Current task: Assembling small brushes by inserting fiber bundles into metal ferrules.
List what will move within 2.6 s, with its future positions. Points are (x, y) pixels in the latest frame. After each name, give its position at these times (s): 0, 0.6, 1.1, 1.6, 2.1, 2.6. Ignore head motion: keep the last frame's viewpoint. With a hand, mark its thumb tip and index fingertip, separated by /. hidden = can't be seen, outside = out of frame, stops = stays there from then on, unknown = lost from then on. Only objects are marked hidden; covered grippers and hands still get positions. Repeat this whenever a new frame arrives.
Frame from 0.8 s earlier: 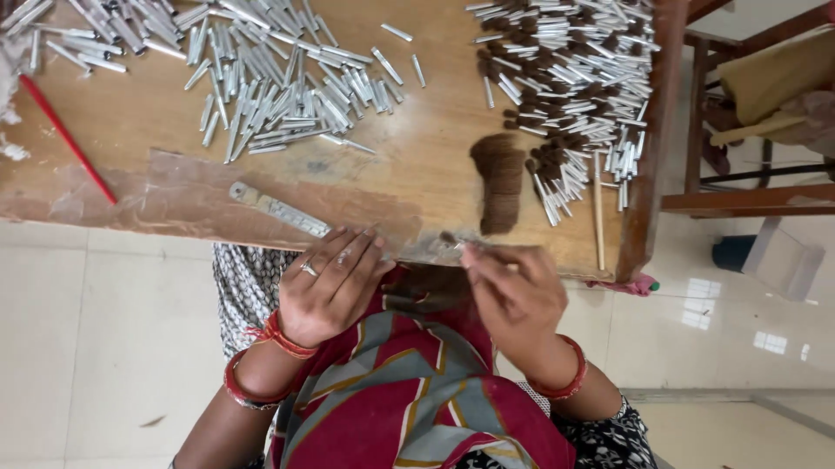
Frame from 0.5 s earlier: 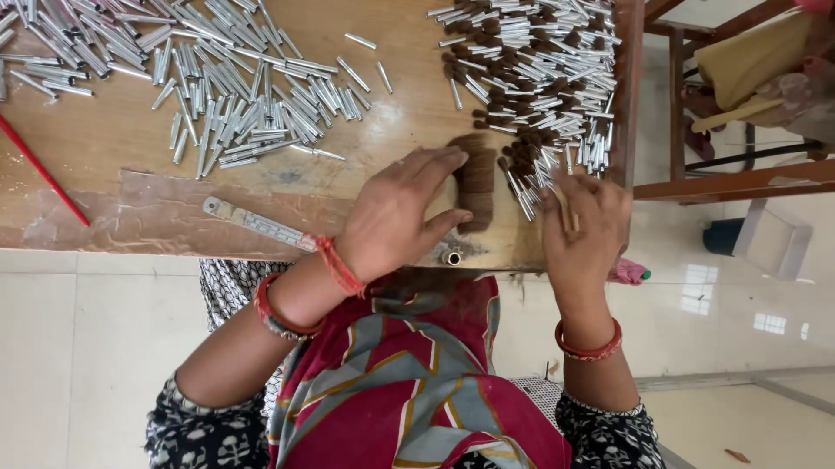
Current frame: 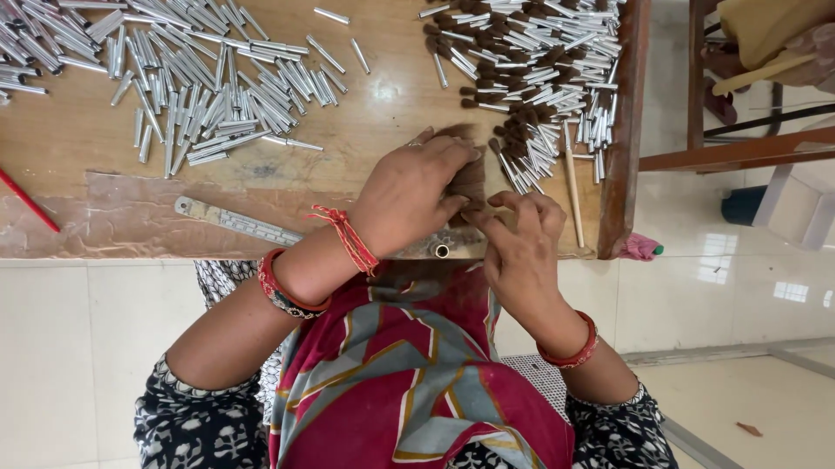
small tuft of brown fibers: (475, 216) (471, 223) (471, 229) (463, 242) (456, 259) (449, 278)
left hand: (457, 205)/(470, 155) (460, 213)/(478, 121) (456, 210)/(475, 125) (465, 207)/(462, 118) (405, 248)/(398, 228) (436, 282)/(441, 275)
right hand: (500, 240)/(473, 218) (480, 244)/(473, 229) (479, 242)/(474, 230) (473, 252)/(469, 233) (464, 263)/(462, 252) (462, 285)/(457, 276)

